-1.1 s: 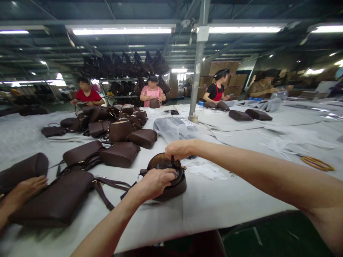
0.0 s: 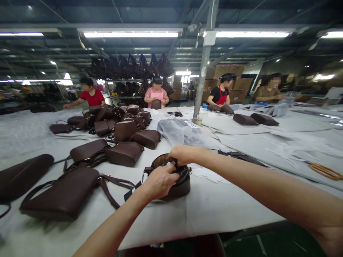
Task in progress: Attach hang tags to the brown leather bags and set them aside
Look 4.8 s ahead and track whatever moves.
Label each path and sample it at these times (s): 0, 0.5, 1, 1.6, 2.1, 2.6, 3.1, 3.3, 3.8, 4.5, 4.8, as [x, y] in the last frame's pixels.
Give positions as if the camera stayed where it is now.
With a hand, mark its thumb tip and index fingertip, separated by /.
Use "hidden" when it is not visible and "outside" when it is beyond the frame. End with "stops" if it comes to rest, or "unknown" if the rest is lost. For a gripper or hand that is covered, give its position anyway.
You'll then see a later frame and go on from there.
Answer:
brown leather bag: [173, 182] [172, 179] [169, 178] [171, 178] [174, 177] [175, 177] [171, 176] [171, 177] [169, 176] [176, 175] [177, 183]
left hand: [174, 181]/[176, 182] [171, 181]/[171, 178] [166, 165]/[167, 168] [167, 157]/[169, 156] [166, 153]/[168, 154] [170, 154]/[167, 155] [165, 151]/[166, 149] [163, 153]/[164, 153] [162, 149]/[163, 146] [174, 167]/[177, 164] [181, 175]/[185, 171]
right hand: [178, 165]/[174, 164] [173, 169]/[166, 168] [169, 158]/[170, 159] [180, 156]/[177, 156] [187, 157]/[191, 159] [191, 163]/[192, 157] [188, 152]/[189, 156] [188, 155]/[189, 155] [183, 156]/[186, 152] [188, 166]/[186, 165] [190, 180]/[187, 175]

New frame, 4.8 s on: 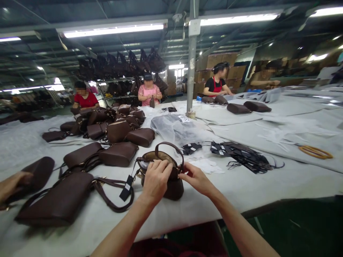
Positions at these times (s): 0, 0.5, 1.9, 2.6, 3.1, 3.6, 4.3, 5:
brown leather bag: [167, 178] [160, 180] [170, 188] [177, 182] [180, 190] [185, 189] [190, 187] [191, 185]
left hand: [170, 171]/[174, 166] [172, 181]/[174, 175] [150, 161]/[151, 166] [167, 183]/[166, 168] [175, 194]/[177, 174] [180, 186]/[181, 177] [185, 187]/[188, 175] [183, 181]/[186, 174]
right hand: [180, 175]/[178, 170] [176, 182]/[171, 174] [186, 190]/[190, 178] [194, 168]/[199, 166] [185, 176]/[186, 177] [187, 178]/[184, 175] [195, 174]/[194, 177] [194, 172]/[189, 167]

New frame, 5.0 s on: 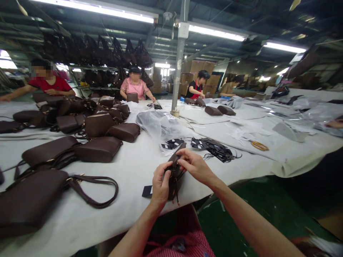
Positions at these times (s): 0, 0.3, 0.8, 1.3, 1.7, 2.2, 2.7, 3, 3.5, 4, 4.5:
brown leather bag: [176, 173] [174, 175] [176, 177] [175, 177] [177, 170] [176, 171] [176, 168] [176, 176] [169, 179] [161, 173] [154, 179]
left hand: [169, 170]/[171, 164] [167, 171]/[168, 162] [169, 173]/[170, 162] [168, 169]/[170, 160] [170, 170]/[172, 161] [168, 169]/[171, 160] [173, 173]/[170, 161] [169, 173]/[169, 165] [165, 180]/[160, 167] [155, 186]/[159, 173] [144, 178]/[149, 169]
right hand: [179, 161]/[175, 157] [177, 163]/[171, 161] [177, 167]/[177, 168] [174, 158]/[175, 158] [179, 161]/[180, 163] [177, 156]/[178, 160] [178, 157]/[177, 158] [170, 166]/[172, 165] [165, 168]/[170, 168] [159, 180]/[161, 181] [165, 183]/[159, 162]

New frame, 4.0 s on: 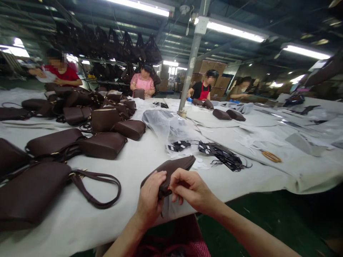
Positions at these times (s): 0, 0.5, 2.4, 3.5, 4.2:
brown leather bag: [167, 176] [163, 182] hidden [262, 124] [262, 124]
brown leather bag: [131, 128] [131, 128] [136, 140] [149, 186] [170, 179]
left hand: [162, 192]/[168, 178] [152, 182]/[157, 173] [125, 194]/[129, 185] [134, 191]/[137, 176] [176, 218]/[175, 185]
right hand: [170, 188]/[172, 190] [174, 191]/[169, 167] [142, 145]/[146, 139] [158, 216]/[151, 208] [181, 175]/[170, 159]

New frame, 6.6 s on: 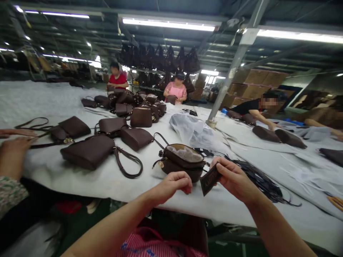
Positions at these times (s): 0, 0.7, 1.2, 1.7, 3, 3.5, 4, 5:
black hang tag: [211, 179] [188, 187] [181, 187] [162, 200] [173, 163] [173, 162] stops
left hand: [195, 182]/[194, 189] [162, 180]/[166, 184] [173, 182]/[175, 187] [166, 176]/[168, 177] [163, 158]/[165, 151] [163, 155]/[165, 150] [165, 156]/[165, 150] [164, 151]/[166, 152]
right hand: [214, 164]/[212, 169] [191, 169]/[193, 172] [185, 167]/[186, 172] [169, 179]/[166, 164] [165, 146]/[168, 150] [163, 146]/[167, 149] [167, 145]/[169, 148] [166, 146]/[168, 148]

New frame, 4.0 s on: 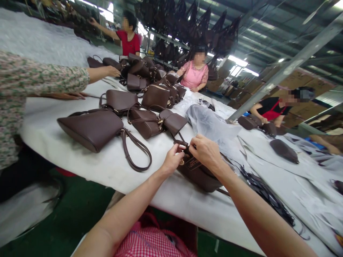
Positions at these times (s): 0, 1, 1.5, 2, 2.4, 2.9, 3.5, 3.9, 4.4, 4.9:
brown leather bag: [199, 171] [203, 170] [202, 170] [202, 170] [201, 168] [210, 167] [204, 156] [209, 157] [204, 158] [204, 158]
black hang tag: [193, 164] [192, 163] [182, 162] [182, 162] [185, 166] [188, 166] [188, 161] [190, 159] [181, 139] [177, 143]
left hand: [184, 154]/[186, 148] [184, 148]/[185, 150] [174, 144]/[176, 145] [179, 144]/[178, 145] [181, 149]/[178, 147] [179, 149]/[177, 146] [180, 149]/[178, 147] [180, 146]/[182, 144] [175, 137]/[178, 136] [178, 142]/[180, 139]
right hand: [192, 144]/[192, 147] [189, 145]/[190, 146] [178, 145]/[177, 146] [180, 143]/[179, 145] [184, 139]/[182, 140] [184, 183]/[180, 171] [188, 167]/[194, 155] [197, 167]/[187, 153] [187, 143]/[184, 144] [179, 145]/[180, 146]

